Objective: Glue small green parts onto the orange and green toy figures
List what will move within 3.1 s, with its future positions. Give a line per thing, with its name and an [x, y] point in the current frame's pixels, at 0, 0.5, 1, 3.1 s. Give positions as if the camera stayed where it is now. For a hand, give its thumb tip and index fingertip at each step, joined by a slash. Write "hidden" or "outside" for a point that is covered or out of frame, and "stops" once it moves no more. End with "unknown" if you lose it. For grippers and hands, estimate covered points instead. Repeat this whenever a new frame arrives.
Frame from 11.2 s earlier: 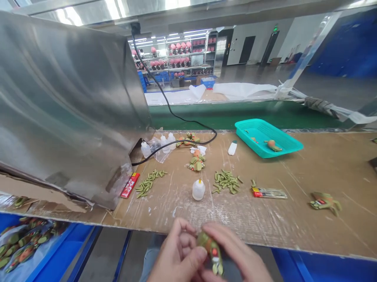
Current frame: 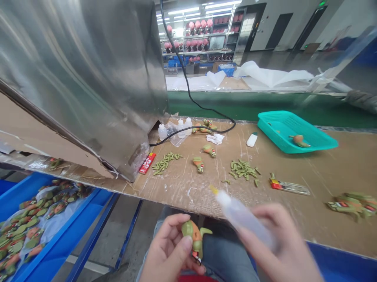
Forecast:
orange and green toy figure: [193, 239] [194, 239] [194, 240] [212, 255]
small green toy arm: [225, 182] [229, 190] [232, 197] hidden

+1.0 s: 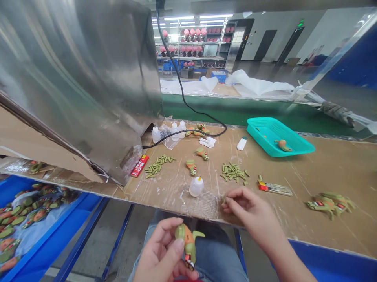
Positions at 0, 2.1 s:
orange and green toy figure: [187, 243] [204, 257]
left hand: [188, 236]/[184, 222] [208, 261]/[200, 240]

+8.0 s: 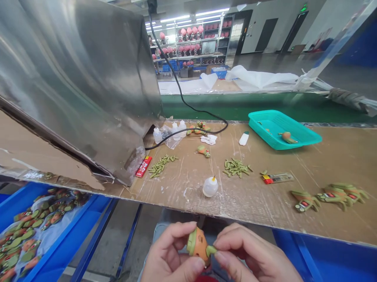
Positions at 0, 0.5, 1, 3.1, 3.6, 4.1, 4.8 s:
clear glue bottle with yellow nozzle: [210, 186] [210, 186] [210, 186] hidden hidden hidden [211, 171]
orange and green toy figure: hidden hidden [183, 231] [193, 241] [191, 237] [184, 228] [150, 218]
green toy leg: hidden hidden [197, 227] [207, 234] [205, 231] [195, 220] [163, 207]

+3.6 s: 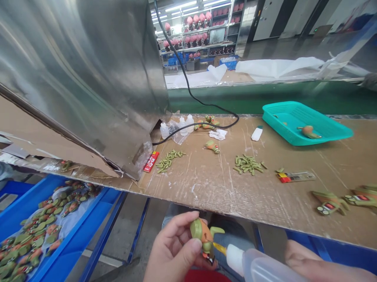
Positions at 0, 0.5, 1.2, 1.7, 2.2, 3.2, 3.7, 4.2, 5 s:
orange and green toy figure: [202, 236] [194, 226] [158, 214] [166, 215] [169, 219] [188, 245] [199, 252] [209, 234] [302, 191]
green toy leg: [217, 230] [205, 218] [171, 204] [177, 205] [181, 208] hidden hidden hidden hidden
small green toy arm: hidden hidden hidden [181, 164] [184, 181] hidden hidden hidden hidden
left hand: [201, 238]/[197, 215] [194, 224]/[190, 208] [158, 212]/[158, 199] [166, 210]/[166, 200] [167, 216]/[169, 202] [188, 259]/[183, 227] [203, 263]/[194, 235] [214, 229]/[206, 218] [223, 145]/[219, 143]

